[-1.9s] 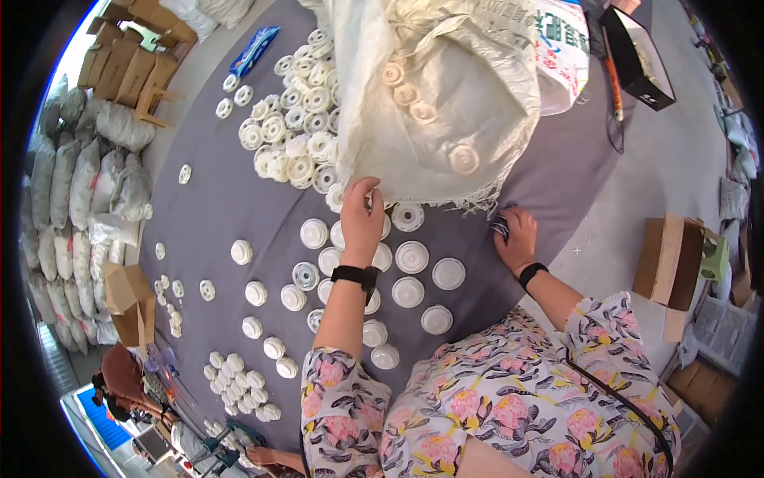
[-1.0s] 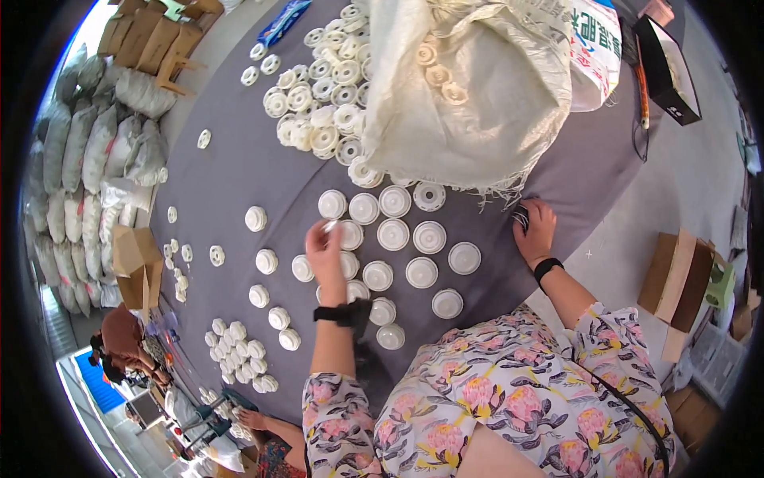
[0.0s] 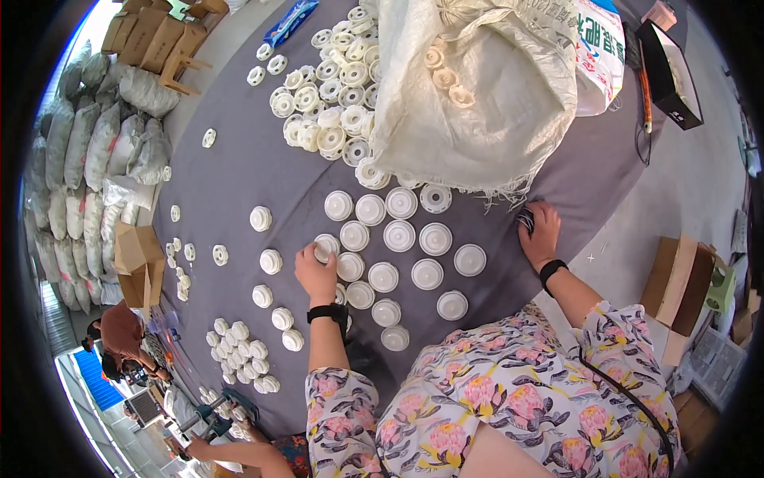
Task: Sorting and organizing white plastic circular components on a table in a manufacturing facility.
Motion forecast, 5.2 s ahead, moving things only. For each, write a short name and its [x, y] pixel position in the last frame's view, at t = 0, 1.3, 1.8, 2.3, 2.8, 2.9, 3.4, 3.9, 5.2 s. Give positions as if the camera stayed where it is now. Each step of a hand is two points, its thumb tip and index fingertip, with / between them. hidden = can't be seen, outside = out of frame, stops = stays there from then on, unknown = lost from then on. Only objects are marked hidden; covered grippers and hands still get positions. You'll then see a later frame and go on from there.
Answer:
white round plastic cap: [325, 249] [353, 273] stops
white round plastic cap: hidden [396, 233] [389, 313] [386, 347] [371, 368] [365, 363] [336, 297] stops
white round plastic cap: hidden hidden hidden [375, 366] [359, 394] [353, 392] [335, 378] [333, 355] [338, 320]
left hand: [331, 254]/[316, 243] [394, 225]/[396, 208] [372, 315]/[380, 301] [370, 348]/[388, 340] [360, 379]/[376, 365] [355, 379]/[369, 364] [330, 366]/[345, 362] [326, 348]/[340, 339] [347, 339]/[361, 337]
right hand: [525, 224]/[529, 204] [531, 210]/[536, 190] [537, 205]/[552, 187] [397, 348]/[389, 331] [385, 374]/[369, 349] [373, 374]/[361, 350] [342, 308]/[337, 282] [345, 317]/[332, 297] [353, 321]/[341, 308]

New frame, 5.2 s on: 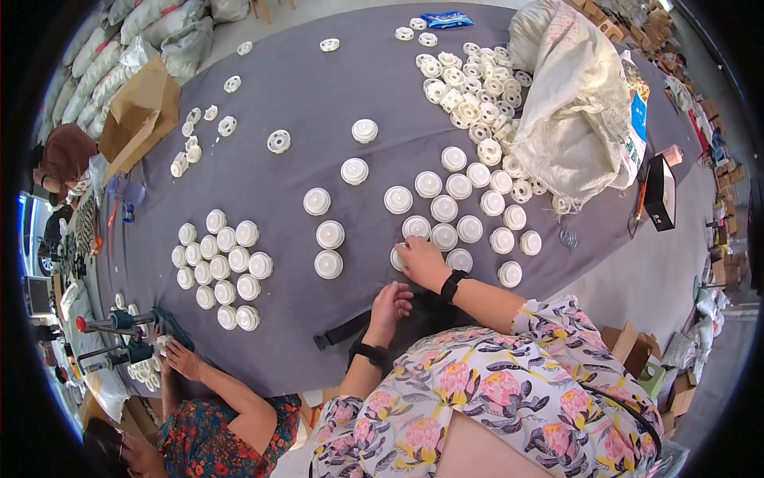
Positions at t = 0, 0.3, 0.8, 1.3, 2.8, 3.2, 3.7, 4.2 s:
white round plastic cap: [530, 243] [530, 243] [530, 243] [530, 243] [530, 243] [526, 238] [428, 221] hidden
white perforated plastic disc: [521, 191] [521, 191] [521, 191] [521, 191] [448, 176] [454, 168] stops
left hand: [393, 283]/[405, 287] [407, 285]/[406, 284] [457, 302]/[477, 265] [386, 277]/[392, 234] [378, 216]/[377, 178] [428, 199]/[426, 176] [415, 232]/[413, 202] [434, 252]/[439, 220]
right hand: [405, 266]/[400, 249] [469, 266]/[478, 238] [485, 283]/[497, 243] [409, 270]/[403, 229] [416, 225]/[420, 192] [515, 249]/[532, 229] [420, 238]/[428, 205] [477, 237]/[473, 236]

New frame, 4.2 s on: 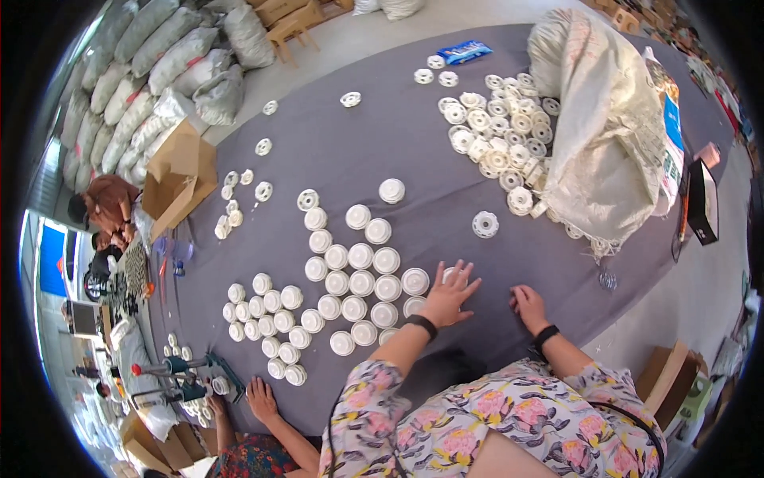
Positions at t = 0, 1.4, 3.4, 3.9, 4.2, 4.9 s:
large white woven sack: [603, 125] [603, 125] [615, 97] [639, 113] [626, 110] [594, 109]
left hand: [470, 309]/[475, 277] [355, 195]/[355, 182] [488, 229]/[480, 201] [518, 204]/[507, 173] [527, 210]/[521, 183] [522, 95]/[517, 79]
right hand: [515, 289]/[512, 287] [524, 282]/[514, 301] [627, 167]/[628, 168] [657, 199]/[662, 186] [636, 200]/[646, 181] [611, 231]/[619, 210]

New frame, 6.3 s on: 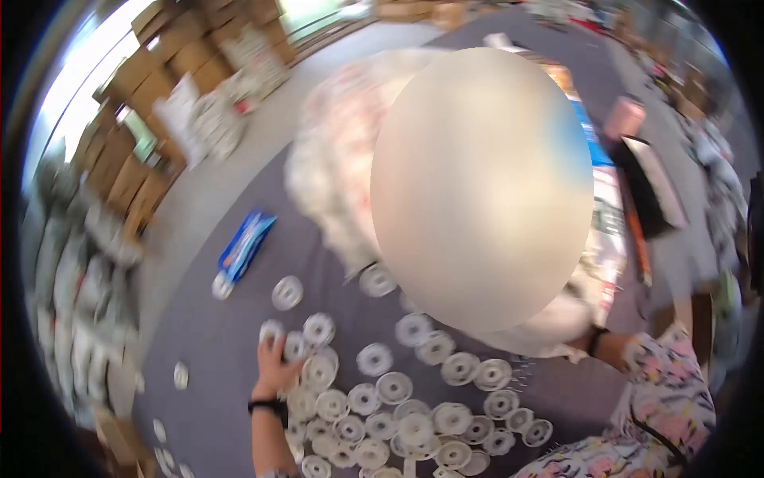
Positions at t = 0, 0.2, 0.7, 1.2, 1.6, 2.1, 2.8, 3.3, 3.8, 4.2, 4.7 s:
orange hand brush with black bristles: [635, 239] [635, 239] [635, 239] [629, 222] [644, 201] [469, 164] [235, 276] [271, 375] [253, 284] [218, 284] [248, 394]
blue wet wipes packet: [245, 245] [245, 245] [245, 245] [245, 245] [245, 245] [245, 245] [230, 239] stops
left hand: [305, 351]/[285, 321] [330, 388]/[319, 361] [386, 451]/[363, 433] outside outside outside outside stops

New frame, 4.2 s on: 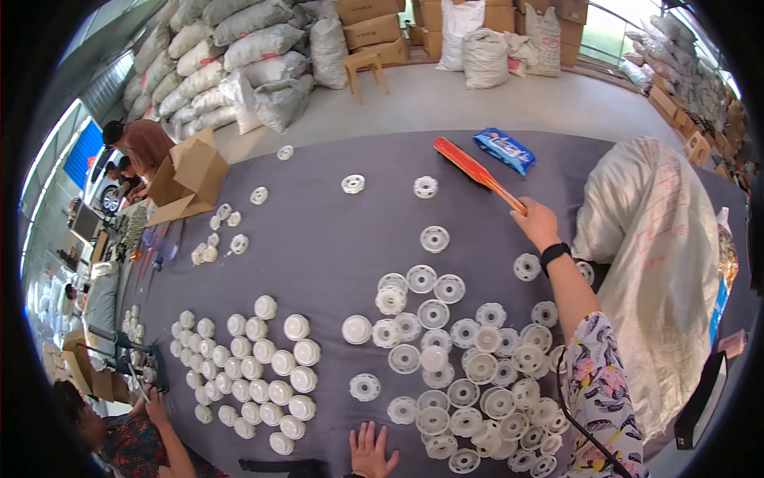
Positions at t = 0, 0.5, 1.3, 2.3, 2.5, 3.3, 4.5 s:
orange hand brush with black bristles: [469, 167] [404, 250] [555, 268] [586, 277] [571, 292] [573, 392] [626, 476]
left hand: [396, 453]/[382, 428] [396, 451]/[383, 426] [395, 445]/[381, 421] [393, 440]/[379, 417] [394, 441]/[381, 416] [390, 437]/[378, 412] [389, 443]/[376, 419]
right hand: [509, 218]/[517, 208] [496, 268]/[493, 258] [591, 342]/[594, 335] [600, 375]/[604, 368] [598, 364]/[601, 358] [550, 475]/[557, 469] [555, 403]/[567, 391]

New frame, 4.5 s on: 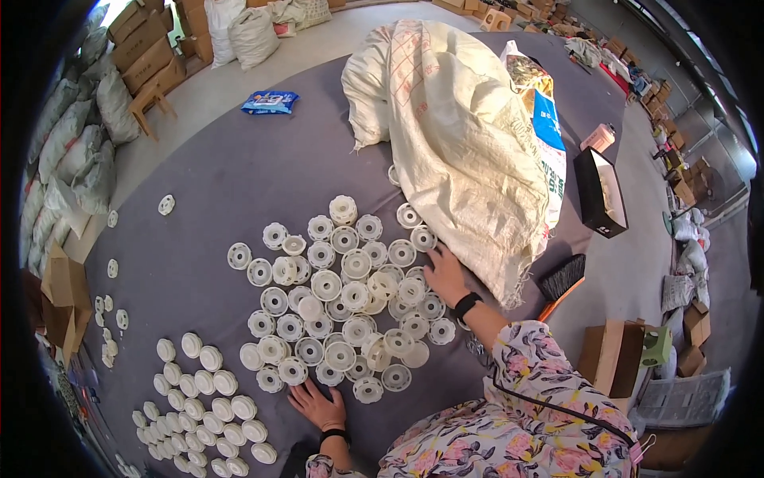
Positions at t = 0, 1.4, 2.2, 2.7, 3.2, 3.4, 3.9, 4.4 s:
large white woven sack: [454, 143] [454, 143] [453, 117] [447, 144] [436, 97] [439, 92] [445, 112] [445, 112]
right hand: [430, 266]/[433, 250] [427, 242]/[423, 235] [538, 188]/[544, 180] [479, 268]/[484, 253] [469, 111]/[463, 106] [415, 98]/[425, 88] [426, 226]/[428, 204] [442, 295]/[438, 274]

